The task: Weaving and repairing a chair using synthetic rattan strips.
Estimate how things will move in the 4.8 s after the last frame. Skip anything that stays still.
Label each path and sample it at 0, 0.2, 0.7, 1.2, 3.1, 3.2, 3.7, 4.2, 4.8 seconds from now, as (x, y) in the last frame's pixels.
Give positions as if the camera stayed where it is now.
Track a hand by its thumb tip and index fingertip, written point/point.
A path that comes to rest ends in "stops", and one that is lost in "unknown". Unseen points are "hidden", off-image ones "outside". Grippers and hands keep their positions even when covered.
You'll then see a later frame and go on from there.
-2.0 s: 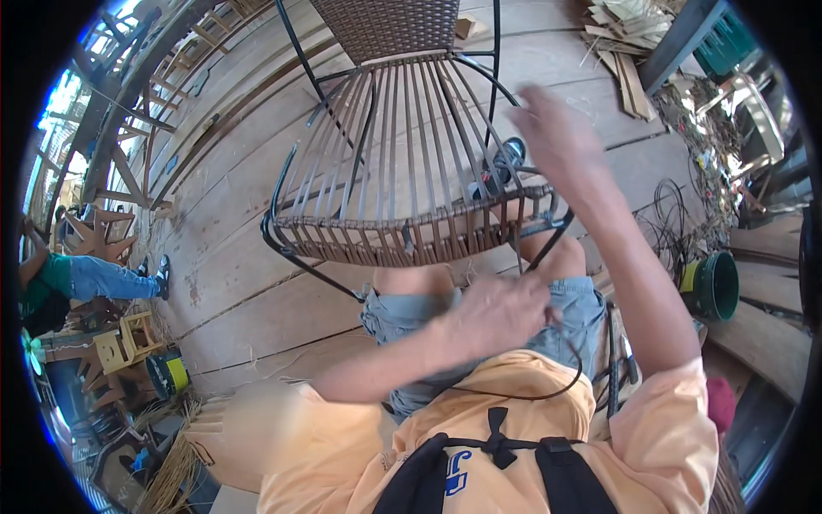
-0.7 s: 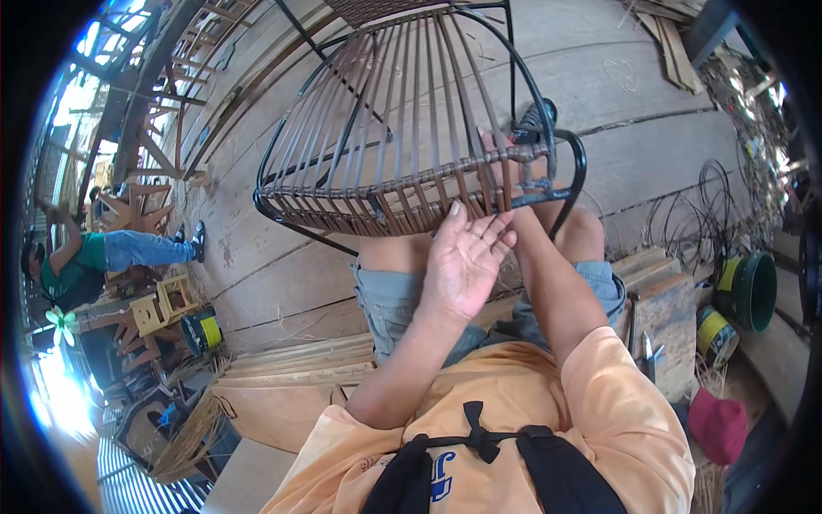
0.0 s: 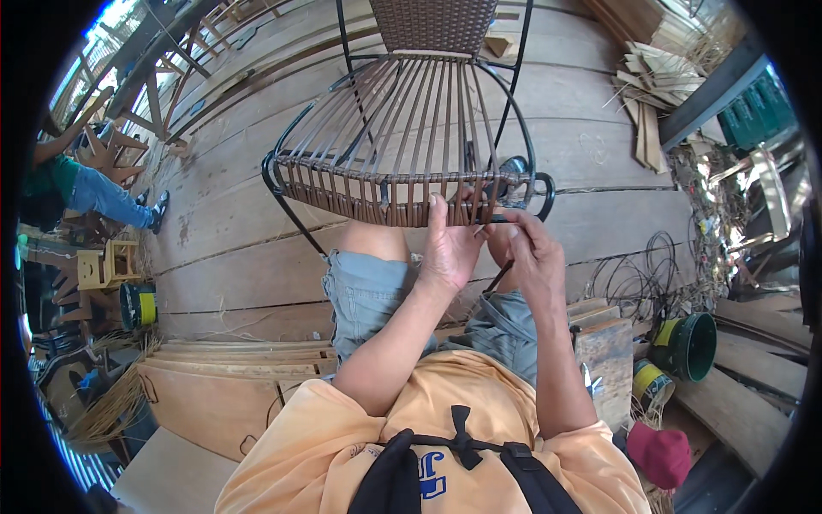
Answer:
brown synthetic rattan strip: (488, 216) (481, 209) (455, 196) (455, 203) (470, 230) (472, 228) (468, 236) (465, 240) (464, 265)
left hand: (431, 195)/(470, 192) (434, 191)/(470, 186) (414, 190)/(444, 208) (429, 187)/(467, 184) (466, 234)/(475, 258) (469, 238)/(474, 263) (462, 248)/(466, 274) (461, 254)/(465, 280) (462, 284)/(468, 307)
right hand: (513, 230)/(506, 217) (496, 214)/(496, 190) (467, 198)/(475, 186) (466, 207)/(477, 185) unknown

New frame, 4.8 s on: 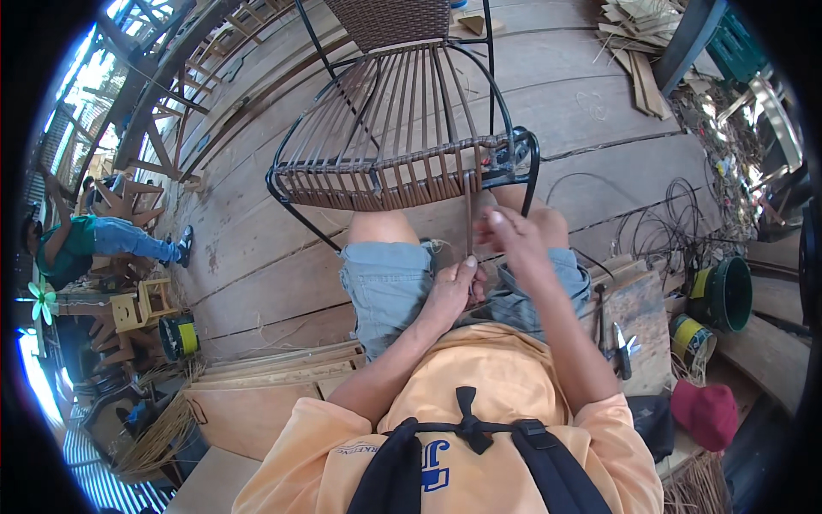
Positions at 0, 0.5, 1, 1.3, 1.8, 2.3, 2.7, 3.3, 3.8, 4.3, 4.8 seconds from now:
brown synthetic rattan strip: (470, 238) (469, 214) (466, 211) (468, 217) (471, 218) (483, 222) (478, 221) (460, 238) (454, 247) (465, 254) (466, 222)
left hand: (471, 257)/(482, 280) (470, 265)/(462, 270) (486, 201)/(467, 150) (482, 197)/(468, 168) (476, 207)/(474, 180) (475, 205)/(478, 202) (474, 208)/(472, 216) (463, 212)/(468, 220) (462, 213)/(469, 221) (465, 229)/(476, 240) (438, 274)/(441, 246)
right hand: (491, 211)/(480, 216) (470, 216)/(462, 238) (463, 224)/(453, 254) (464, 231)/(458, 258) (463, 226)/(452, 249) (495, 157)/(498, 152) (473, 158)/(486, 160) (490, 192)/(468, 197) (481, 194)/(474, 203) (476, 199)/(459, 204) (464, 221)/(462, 237)

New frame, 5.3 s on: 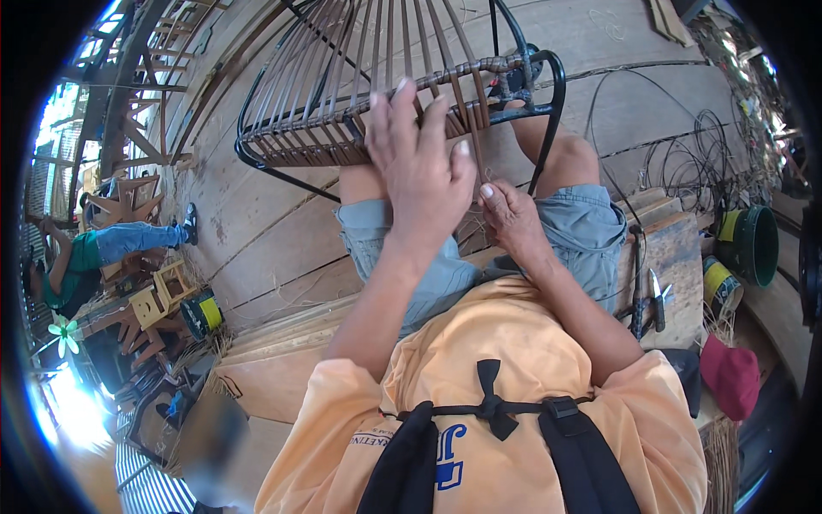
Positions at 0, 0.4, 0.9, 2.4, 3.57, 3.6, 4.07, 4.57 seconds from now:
brown synthetic rattan strip: (480, 173) (482, 130) (492, 126) (485, 110) (509, 179) (508, 181) (509, 188) (506, 189)
left hand: (452, 149)/(437, 100) (445, 137)/(477, 137) (442, 122)/(489, 110) (446, 114)/(494, 96) (502, 114)/(520, 99) (504, 115)/(521, 100) (515, 115)/(525, 96) (514, 112)/(528, 98)
right hand: (484, 187)/(480, 207) (464, 136)/(457, 143) (480, 153)/(478, 141) (559, 20)/(544, 19) (461, 27)/(468, 2) (473, 13)/outside (537, 104)/(496, 82) (539, 110)/(522, 88)

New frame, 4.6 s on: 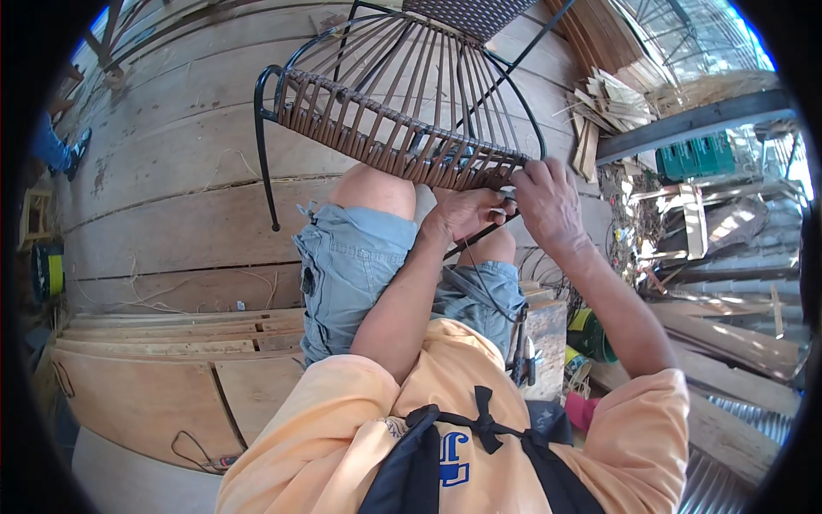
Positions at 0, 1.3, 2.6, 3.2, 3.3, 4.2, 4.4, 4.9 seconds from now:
brown synthetic rattan strip: (467, 247) (515, 246) (498, 197) (466, 203) (460, 198) (483, 193) (491, 187) (491, 182)
left hand: (497, 195)/(508, 190) (528, 287)/(514, 306) (473, 173)/(482, 174) (458, 165)/(464, 174) (455, 168)/(458, 179) (467, 171)/(483, 170) (463, 168)/(484, 168) (480, 174)/(497, 167)
right hand: (522, 201)/(518, 184) (604, 306)/(605, 292) (506, 210)/(494, 207) (462, 213)/(443, 234) (455, 205)/(436, 226) (504, 224)/(510, 207) (500, 199)/(503, 178) (499, 191)/(507, 171)

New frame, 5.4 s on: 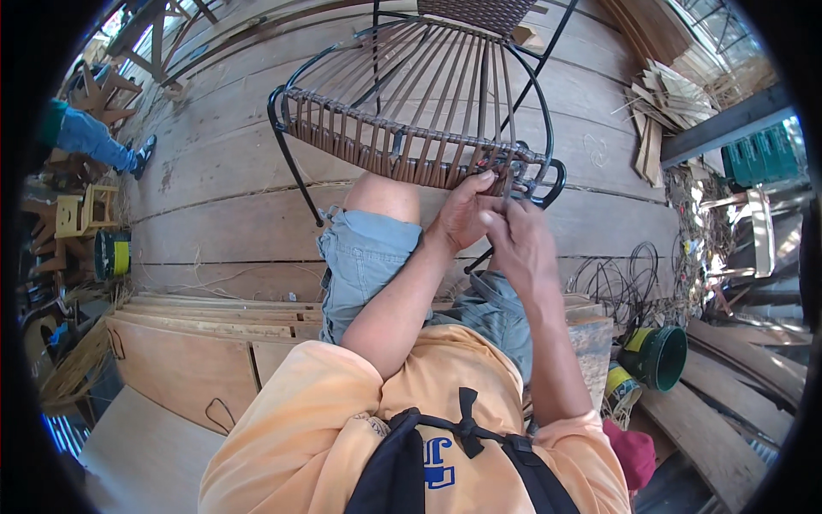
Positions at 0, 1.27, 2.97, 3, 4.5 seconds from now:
brown synthetic rattan strip: (506, 193) (502, 202) (402, 241) (404, 239) (539, 99)
metal-framed woven rattan chair: (434, 87) (434, 87) (466, 48) (467, 47) (481, 27)
left hand: (489, 175)/(515, 174) (81, 415)/(78, 406) (506, 146)/(527, 81) (506, 142)/(528, 78) (555, 106)/(541, 94)
right hand: (493, 213)/(495, 210) (494, 218)/(484, 229) (555, 142)/(527, 110) (555, 139)/(530, 108) (556, 107)/(529, 87)

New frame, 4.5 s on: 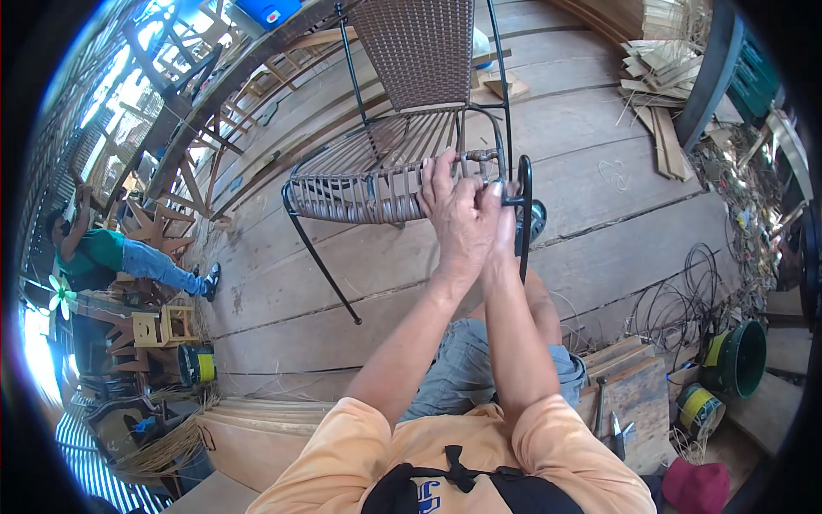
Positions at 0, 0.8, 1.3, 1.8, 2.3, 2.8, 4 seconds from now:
brown synthetic rattan strip: (485, 190) (470, 223) (483, 214) (493, 204) (493, 198) (493, 208) (491, 209)
left hand: (497, 195)/(480, 188) (86, 411)/(88, 408) (196, 421)/(195, 416) (467, 202)/(486, 200) (475, 195)/(498, 192) (487, 217)/(500, 195) (488, 219)/(493, 220)
right hand: (513, 182)/(473, 181) (476, 231)/(465, 240) (500, 244)/(499, 217) (528, 242)/(509, 207) (539, 229)/(519, 199) (534, 233)/(511, 196) (530, 157)/(546, 141)

